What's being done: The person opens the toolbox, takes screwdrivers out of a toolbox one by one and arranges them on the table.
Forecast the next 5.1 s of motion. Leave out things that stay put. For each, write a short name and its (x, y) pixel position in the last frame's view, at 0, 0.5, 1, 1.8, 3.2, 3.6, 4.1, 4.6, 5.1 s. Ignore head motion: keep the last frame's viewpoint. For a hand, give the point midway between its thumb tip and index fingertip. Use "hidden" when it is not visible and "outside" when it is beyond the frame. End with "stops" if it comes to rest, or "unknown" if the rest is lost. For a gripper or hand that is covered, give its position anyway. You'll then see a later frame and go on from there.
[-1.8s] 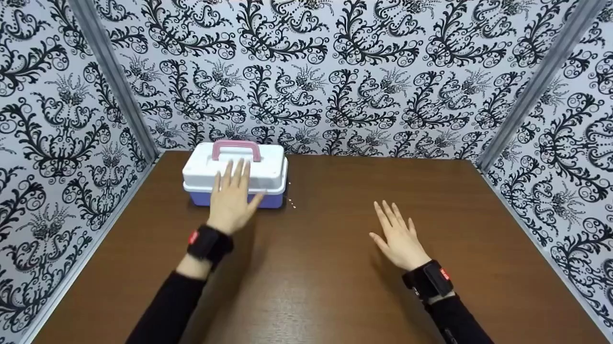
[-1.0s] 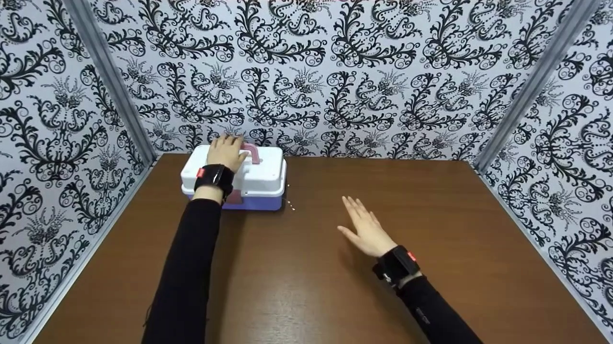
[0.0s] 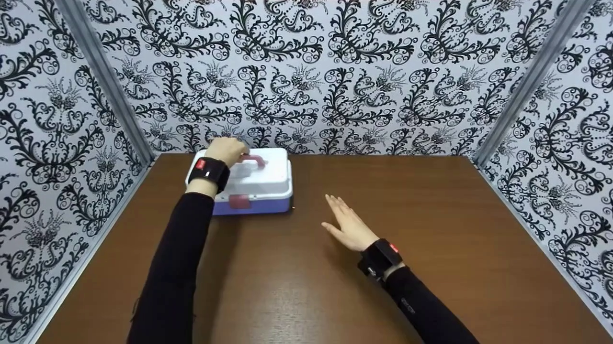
white and purple toolbox with pink handle: (240, 182) (263, 193) (287, 206) (298, 214) stops
left hand: (246, 161) (270, 173) (295, 189) (305, 192) (255, 215) stops
right hand: (327, 212) (326, 213) (336, 213) (347, 217) (297, 250) (296, 242) stops

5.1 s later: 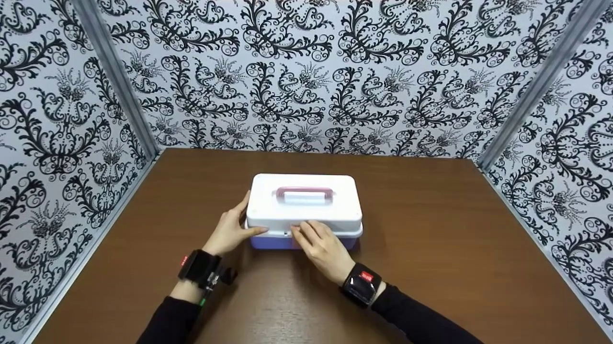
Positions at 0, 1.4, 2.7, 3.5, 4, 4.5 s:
left hand: (262, 211) (262, 211) (253, 179) (258, 183) (256, 194) (259, 205)
right hand: (300, 236) (300, 267) (359, 221) (359, 216) (362, 212) (352, 209)

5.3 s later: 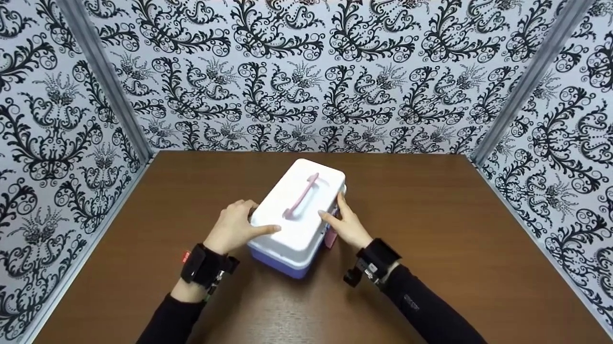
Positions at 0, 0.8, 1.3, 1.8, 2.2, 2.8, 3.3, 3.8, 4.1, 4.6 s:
white and purple toolbox with pink handle: (297, 217) (290, 218) (288, 218) (289, 218) (289, 217) (288, 218) (288, 217) (288, 218) (286, 217) (283, 214)
left hand: (272, 224) (270, 237) (283, 197) (296, 197) (296, 199) (294, 198) (292, 197) (290, 196) (283, 190) (260, 186)
right hand: (333, 203) (319, 192) (323, 195) (328, 212) (322, 210) stops

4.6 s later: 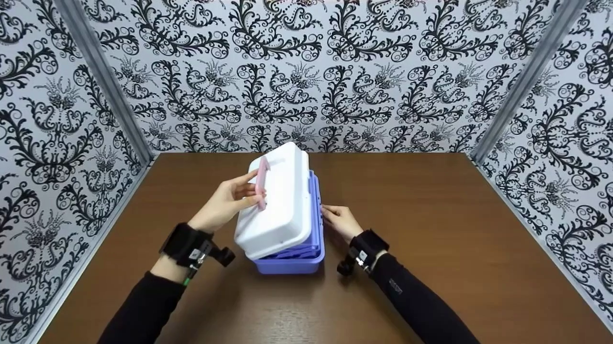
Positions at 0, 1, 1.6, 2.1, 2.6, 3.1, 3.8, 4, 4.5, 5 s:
white and purple toolbox with pink handle: (284, 214) (270, 213) (261, 216) (257, 218) stops
left hand: (260, 186) (203, 195) (191, 209) (189, 214) (195, 228) (185, 242) (177, 209) (185, 208) (188, 211) (189, 212)
right hand: (321, 211) (322, 211) (321, 211) (321, 211) (321, 211) (321, 211) (321, 205) (316, 199) (277, 206) (266, 206)

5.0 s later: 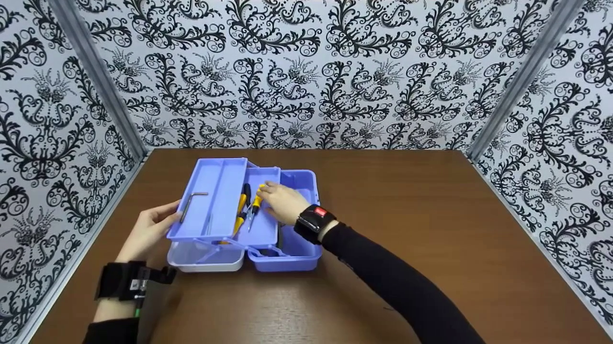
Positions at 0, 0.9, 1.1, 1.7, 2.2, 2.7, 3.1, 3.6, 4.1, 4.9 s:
yellow-handled screwdriver: (257, 204) (260, 217) (262, 212) (281, 190) (313, 183) (332, 200) (341, 209) (345, 217) stops
right hand: (263, 203) (261, 211) (263, 206) (288, 192) (315, 193) (333, 208) (343, 217) (346, 222) (344, 223) (345, 208)

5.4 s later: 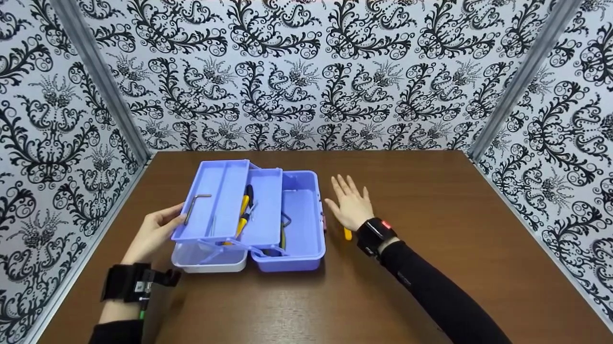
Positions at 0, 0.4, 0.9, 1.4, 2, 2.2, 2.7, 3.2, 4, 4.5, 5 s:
yellow-handled screwdriver: (243, 222) (243, 222) (243, 222) (243, 222) (242, 228) (248, 227) (250, 228) (256, 223) (310, 200) (336, 205) (356, 217)
right hand: (330, 191) (304, 197) (262, 223) (248, 232) (246, 233) (248, 234) (250, 233) (258, 220) (311, 200) (338, 206) (354, 219)

